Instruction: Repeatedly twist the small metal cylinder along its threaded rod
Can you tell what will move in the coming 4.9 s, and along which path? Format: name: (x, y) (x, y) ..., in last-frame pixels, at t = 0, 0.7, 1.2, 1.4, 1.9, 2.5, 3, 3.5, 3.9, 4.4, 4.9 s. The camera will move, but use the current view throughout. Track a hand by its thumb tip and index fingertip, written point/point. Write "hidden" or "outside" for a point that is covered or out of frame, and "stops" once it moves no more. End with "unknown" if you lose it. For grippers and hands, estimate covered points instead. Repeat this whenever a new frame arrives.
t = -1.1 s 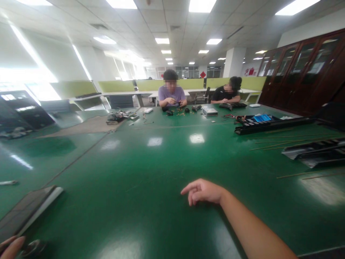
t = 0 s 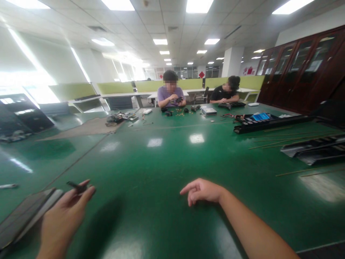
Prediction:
right hand: (189, 200)/(180, 195) (188, 191)/(187, 180) (187, 197)/(184, 186) (186, 196)/(183, 188) (182, 191)/(182, 190) (183, 192)/(181, 190) (184, 191)/(182, 189) (185, 191)/(183, 189) (186, 190)/(183, 188) (187, 189)/(184, 187) (188, 187)/(185, 185)

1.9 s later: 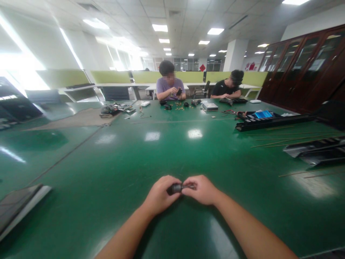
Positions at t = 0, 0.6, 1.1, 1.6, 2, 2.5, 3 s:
right hand: (183, 191)/(182, 189) (184, 191)/(181, 189) (185, 191)/(182, 189) (186, 191)/(183, 188) (186, 190)/(183, 187) (187, 189)/(184, 186) (188, 186)/(185, 184)

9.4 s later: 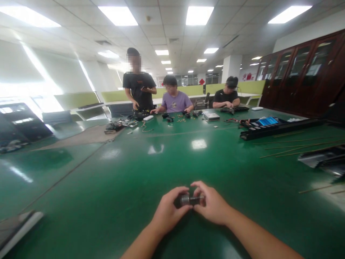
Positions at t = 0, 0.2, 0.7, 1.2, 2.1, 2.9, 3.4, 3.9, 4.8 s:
left hand: (188, 207)/(188, 192) (188, 206)/(187, 197) (190, 208)/(189, 197) (190, 208)/(189, 198) (191, 210)/(190, 200) (190, 209)/(189, 198) stops
right hand: (197, 208)/(191, 188) (197, 209)/(192, 193) (197, 205)/(192, 197) (194, 204)/(191, 201) (195, 206)/(193, 204) (196, 205)/(193, 203) (196, 204)/(195, 203) (196, 205)/(196, 204) (197, 203)/(197, 203)

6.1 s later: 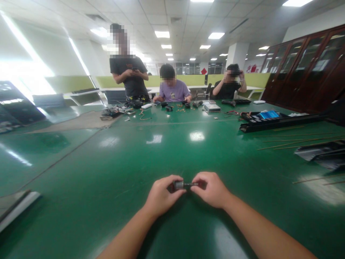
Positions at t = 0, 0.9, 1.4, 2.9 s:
threaded rod with small metal cylinder: (183, 185) (181, 184) (181, 182) (170, 170)
left hand: (183, 190)/(183, 182) (182, 188)/(181, 180) (181, 187)/(181, 180) (175, 176)/(172, 166)
right hand: (193, 188)/(194, 188) (195, 186)/(195, 187) (195, 186)/(195, 186) (201, 174)/(204, 181)

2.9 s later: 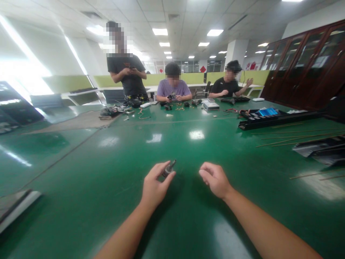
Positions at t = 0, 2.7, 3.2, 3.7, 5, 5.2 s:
threaded rod with small metal cylinder: (169, 168) outside (62, 225) (94, 197) (185, 187) (186, 187)
right hand: (200, 171)/(203, 178) (187, 191)/(183, 187) (187, 194)/(183, 189) (189, 186)/(186, 183) (194, 191)/(191, 185) (193, 191)/(191, 185)

